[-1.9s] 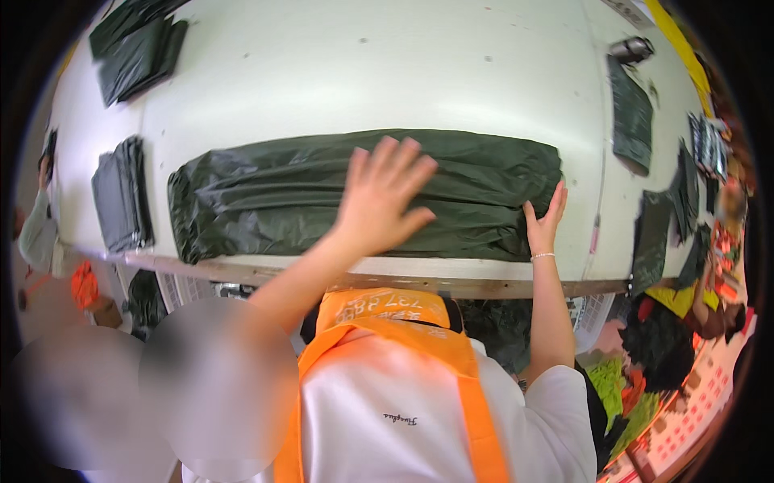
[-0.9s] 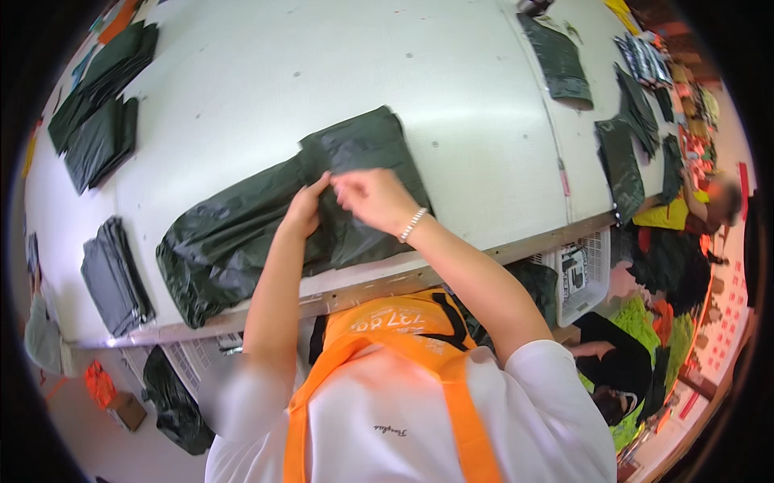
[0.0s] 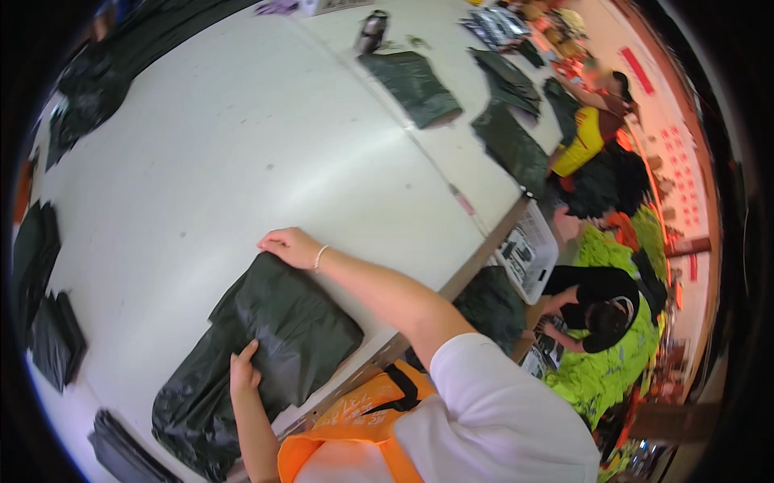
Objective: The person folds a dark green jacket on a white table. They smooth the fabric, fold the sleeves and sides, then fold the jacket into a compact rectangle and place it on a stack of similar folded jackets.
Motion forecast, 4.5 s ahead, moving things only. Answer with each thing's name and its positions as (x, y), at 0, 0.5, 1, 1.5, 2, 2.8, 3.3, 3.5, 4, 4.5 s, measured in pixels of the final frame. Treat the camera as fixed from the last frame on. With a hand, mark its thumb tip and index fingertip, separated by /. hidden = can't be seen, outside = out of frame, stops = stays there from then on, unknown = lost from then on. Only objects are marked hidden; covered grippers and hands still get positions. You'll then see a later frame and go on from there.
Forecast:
dark green jacket: (252, 360) (233, 383) (235, 385) (224, 399) (208, 414) (188, 430) (198, 411) (197, 413) (174, 436) (174, 436)
folded dark green rain pants: (56, 341) (56, 341) (56, 341) (56, 341) (51, 350) (213, 380) (243, 354) (226, 385) stops
left hand: (254, 343)/(249, 330) (258, 362)/(249, 359) (252, 363)/(208, 352) (272, 371)/(224, 345) (262, 381)/(221, 350) (246, 376)/(249, 353) (181, 413)/(155, 407) (178, 421)/(157, 420) (204, 439)/(182, 434) (203, 409)/(205, 403)
right hand: (264, 246)/(263, 246) (257, 293)/(248, 269) (277, 352)/(256, 323) (265, 263)/(263, 262) (60, 318)/(66, 314) (259, 340)/(256, 343) (287, 308)/(298, 292) (245, 350)/(219, 319) (216, 357)/(204, 334) (200, 340)/(210, 325)

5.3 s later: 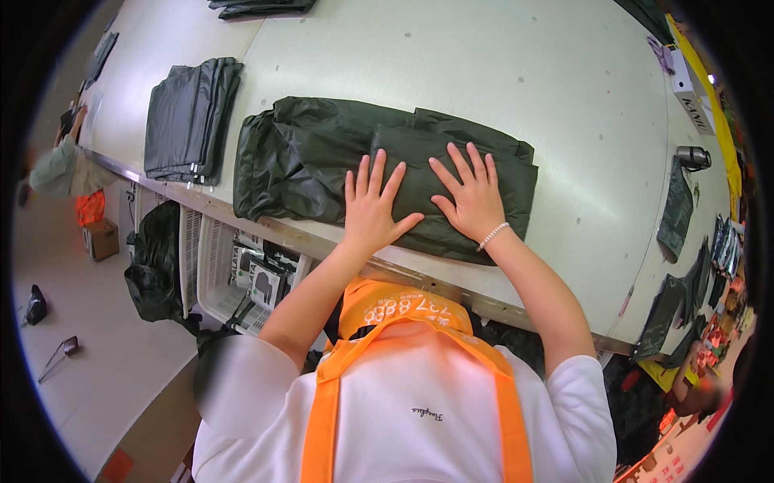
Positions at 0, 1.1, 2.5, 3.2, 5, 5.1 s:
dark green jacket: (333, 157) (447, 187) (474, 264) (468, 246) (355, 118) (354, 118)
left hand: (419, 216)/(402, 165) (458, 258)/(461, 243) (480, 234)/(487, 194) (435, 284)/(398, 255) (225, 123)/(201, 111) (228, 123)/(202, 110)
right hand: (438, 194)/(436, 159) (466, 192)/(454, 169) (511, 203)/(533, 182) (493, 251)/(538, 231) (372, 176)/(382, 136) (373, 177)/(382, 137)

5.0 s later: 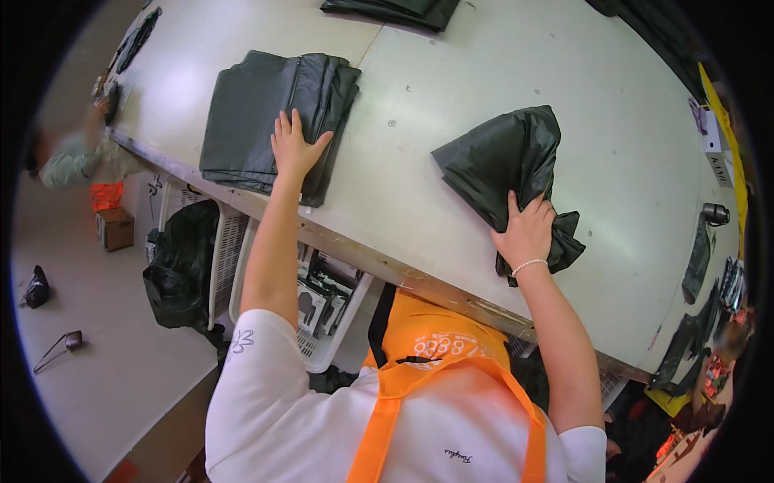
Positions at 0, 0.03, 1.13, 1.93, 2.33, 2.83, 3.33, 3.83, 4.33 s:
dark green jacket: (514, 175) (513, 174) (581, 323) (525, 284) (549, 268) (530, 322) (524, 314) (528, 282) (531, 249)
green Himalaya packaging pouch: (266, 124) (268, 121) (535, 213) (564, 241) (580, 218) (549, 240) (603, 282) (606, 268) (575, 218)
left hand: (329, 131)/(298, 109) (330, 132)/(297, 109) (522, 233)/(518, 230) (516, 238)/(512, 235) (501, 234)/(494, 241) (585, 278)/(577, 262) (534, 292)/(562, 295) (509, 287)/(556, 266) (525, 258)/(525, 241)
right hand: (501, 227)/(516, 191) (501, 228)/(516, 191) (560, 372)/(575, 351) (522, 321)/(532, 293) (540, 297)/(550, 274) (527, 293)/(538, 285) (556, 277)/(571, 257) (604, 250)/(614, 233) (566, 233)/(573, 215)

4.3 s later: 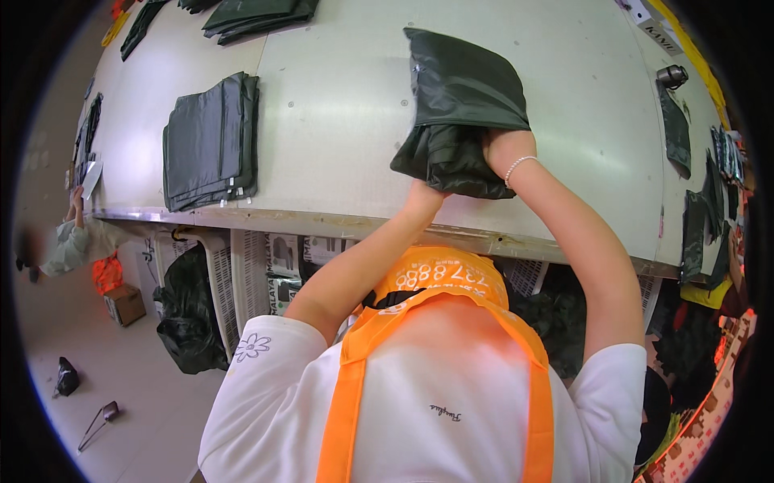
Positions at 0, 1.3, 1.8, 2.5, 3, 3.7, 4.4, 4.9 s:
dark green jacket: (457, 157) (468, 139) (523, 145) (543, 141) (533, 156) hidden hidden hidden
green Himalaya packaging pouch: (466, 97) (471, 94) (487, 108) (493, 110) (484, 116) (491, 127) (457, 167) (444, 173)
left hand: (452, 165)/(448, 152) (470, 219)/(468, 200) (493, 127)/(545, 121) (495, 144)/(537, 120) (506, 170)/(524, 163) (507, 180)/(530, 172) (496, 155)/(508, 139) (493, 161)/(497, 141)
right hand: (485, 127)/(487, 108) (484, 168)/(477, 161) (491, 180)/(482, 168) (519, 177)/(523, 168) (539, 185)/(549, 186) (472, 211)/(472, 213) (509, 204)/(515, 194) (506, 136)/(503, 140)

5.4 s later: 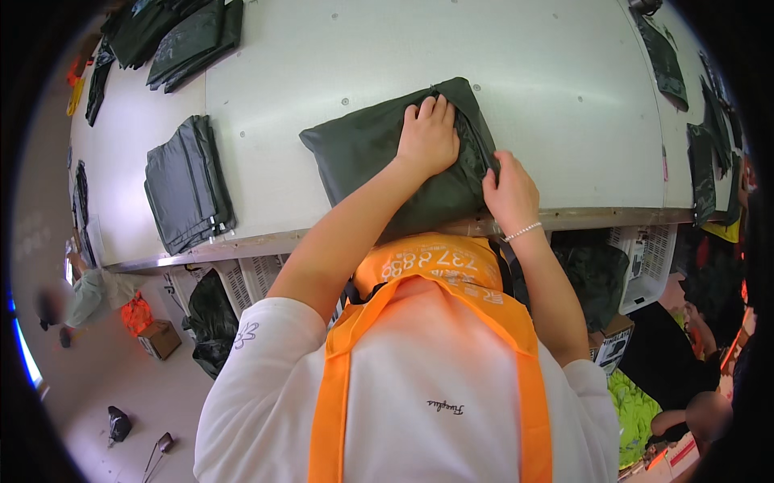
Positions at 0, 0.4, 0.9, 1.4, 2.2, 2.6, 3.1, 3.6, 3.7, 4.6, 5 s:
green Himalaya packaging pouch: (405, 159) (400, 162) (398, 165) (403, 164) (409, 163) (438, 181) (396, 234) (277, 315) (266, 316) hidden hidden
dark green jacket: hidden hidden hidden hidden hidden hidden hidden hidden hidden (573, 283) (557, 268)
left hand: (452, 129)/(447, 105) (459, 135)/(464, 113) (437, 136)/(438, 108) (444, 120)/(435, 90) (434, 90)/(427, 94) (466, 171)/(466, 152) (374, 283)/(341, 284) (278, 362)/(276, 371) (279, 361)/(277, 367) (586, 212)/(590, 183) (592, 221)/(580, 177)
right hand: (495, 168)/(497, 159) (472, 183)/(474, 177) (446, 130)/(448, 127) (451, 94)/(450, 93) (473, 238)/(473, 234) (545, 173)/(517, 174) (451, 204)/(452, 171) (303, 302)/(295, 266) (323, 310)/(314, 284) (564, 270)/(563, 268) (547, 257)/(555, 252)

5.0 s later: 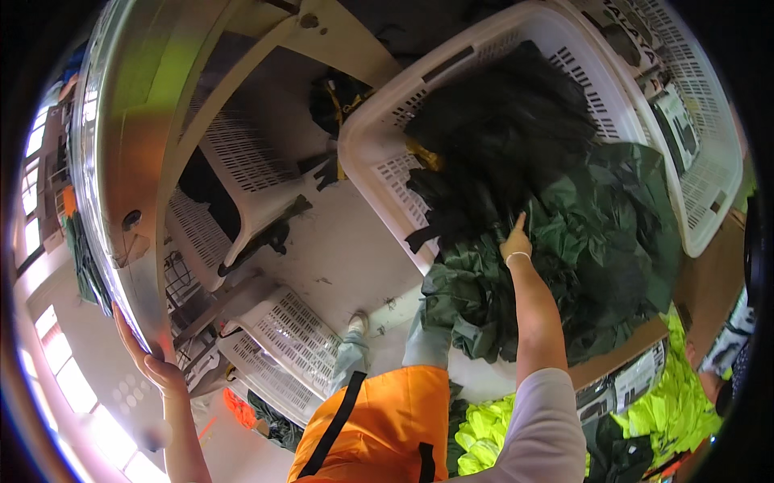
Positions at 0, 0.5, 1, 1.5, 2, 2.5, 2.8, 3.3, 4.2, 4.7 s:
dark green jacket: (532, 248) (560, 302) outside outside outside outside outside hidden outside (128, 468)
left hand: (145, 358)/(115, 310) (161, 328)/(130, 298) (492, 421)/(518, 378) outside unknown
right hand: (501, 241)/(520, 221) (588, 334)/(588, 316) unknown

